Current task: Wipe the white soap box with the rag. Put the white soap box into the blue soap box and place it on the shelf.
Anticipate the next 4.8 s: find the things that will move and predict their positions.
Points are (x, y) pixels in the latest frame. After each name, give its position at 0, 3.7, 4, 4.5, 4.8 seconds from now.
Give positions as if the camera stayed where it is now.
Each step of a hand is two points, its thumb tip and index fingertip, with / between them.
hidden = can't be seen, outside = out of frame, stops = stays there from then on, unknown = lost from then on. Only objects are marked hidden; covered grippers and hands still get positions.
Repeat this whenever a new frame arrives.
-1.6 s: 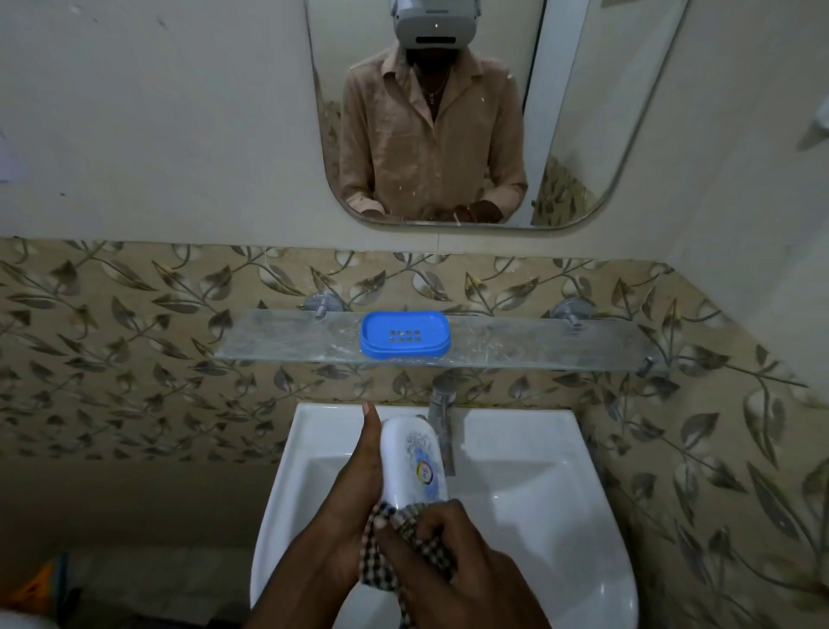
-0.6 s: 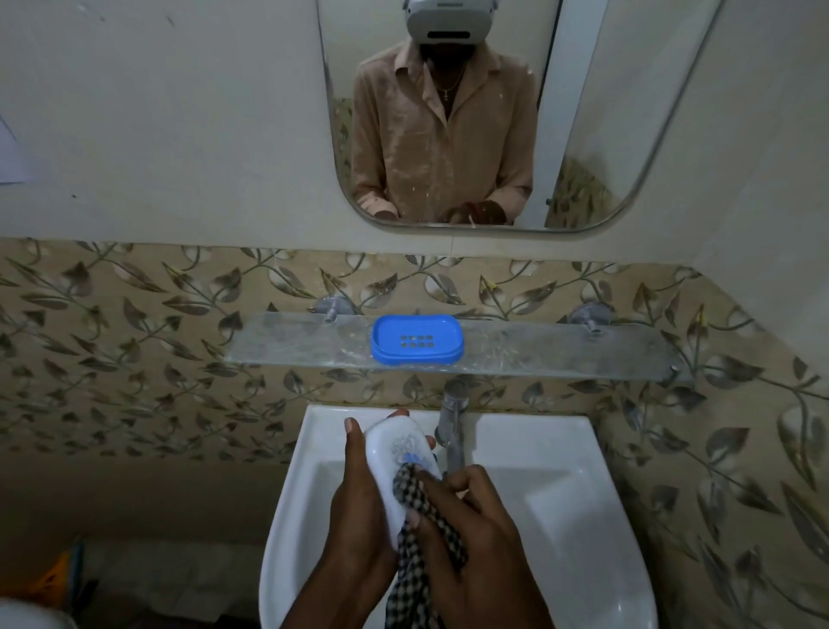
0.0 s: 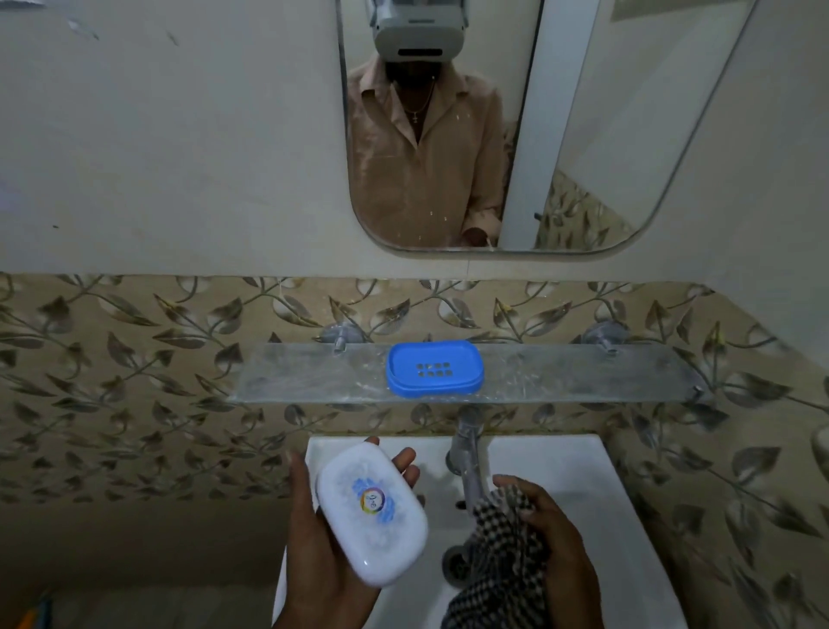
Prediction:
white soap box lid: (372, 512) (523, 535) (570, 502) (503, 505) (502, 498)
blue soap box base: (435, 368) (438, 368) (445, 453) (449, 508) (454, 514)
black and white checkered rag: (503, 564) (388, 449) stops
left hand: (331, 447)/(392, 447) (433, 393)/(404, 320) (437, 421)/(417, 360) (428, 431)/(458, 409) (436, 441)/(466, 414)
right hand: (510, 505)/(486, 495) (497, 504)/(508, 460) (546, 570)/(570, 461) (489, 595)/(503, 468) (493, 588)/(505, 460)

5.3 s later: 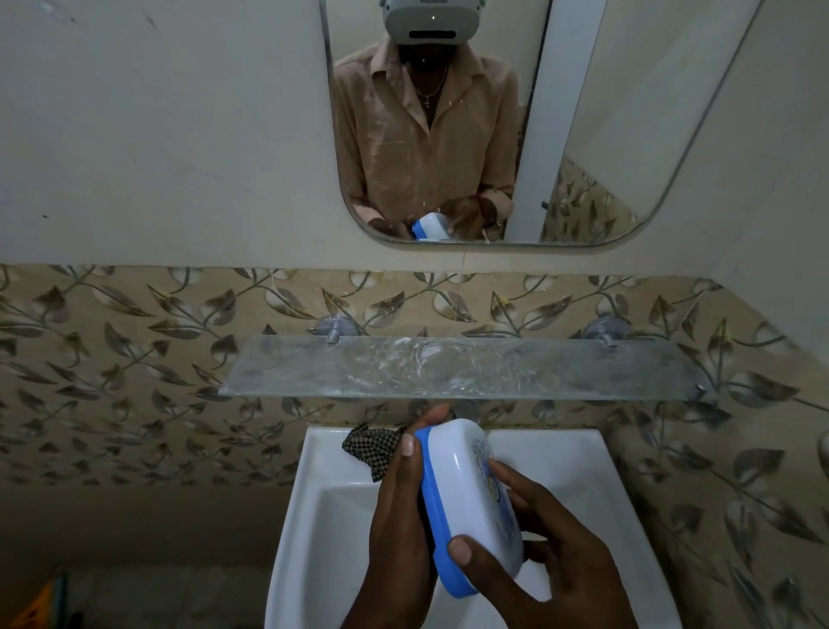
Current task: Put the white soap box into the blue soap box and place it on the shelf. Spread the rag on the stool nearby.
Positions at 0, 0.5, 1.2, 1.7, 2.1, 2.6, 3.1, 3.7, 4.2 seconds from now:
white soap box lid: (475, 501) (480, 482) (481, 391) (460, 341) stops
blue soap box base: (439, 516) (460, 508) (472, 431) (461, 374) stops
black and white checkered rag: (372, 449) (372, 449) (372, 449) (372, 449) (372, 449) (390, 428) (400, 437) (390, 525) (380, 569)
left hand: (420, 441)/(453, 415) (431, 444)/(440, 415) (456, 411)/(431, 350) (447, 372)/(421, 313) (417, 414)/(408, 387) (389, 467)/(395, 458) (380, 460)/(386, 451) (359, 492)/(327, 496) (318, 564)/(315, 547)
right hand: (456, 595)/(477, 472) (443, 588)/(478, 444) (507, 439)/(507, 371) (481, 374)/(477, 324) (500, 404)/(505, 388) (413, 456)/(407, 447) (414, 469)/(414, 456) (394, 458)/(398, 456) (505, 532)/(488, 504)

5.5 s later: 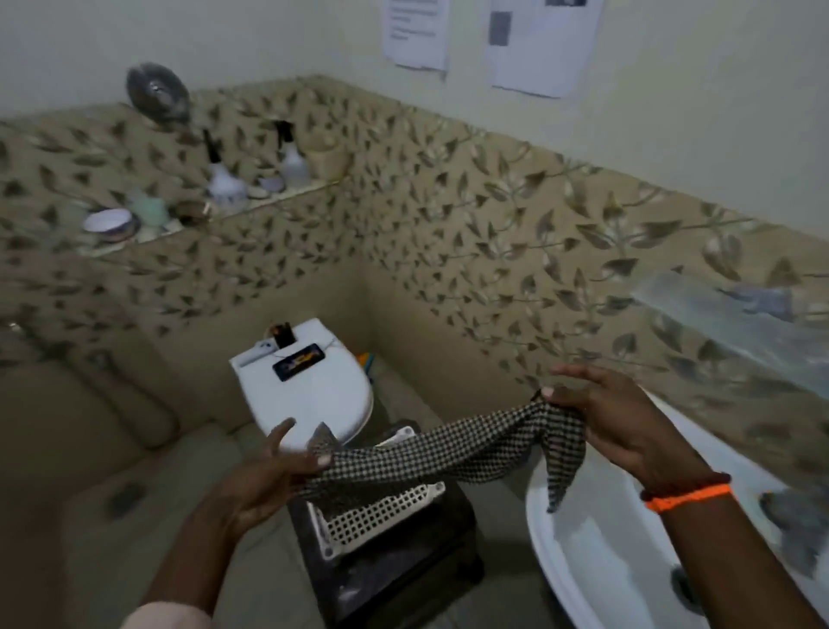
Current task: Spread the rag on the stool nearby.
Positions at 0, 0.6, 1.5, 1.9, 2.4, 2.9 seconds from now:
black and white checkered rag: (440, 454) (369, 431) (350, 493) (367, 490) (370, 478) (368, 476)
left hand: (324, 472)/(310, 420) (259, 427)/(257, 437) (356, 492)/(357, 475) (338, 499)/(343, 483) (331, 495)/(328, 475) (339, 490)/(330, 473)
right hand: (546, 398)/(544, 373) (468, 418)/(478, 412) (400, 486)/(391, 470) (400, 473)/(393, 468) (401, 468)/(405, 466) (398, 468)/(407, 455)

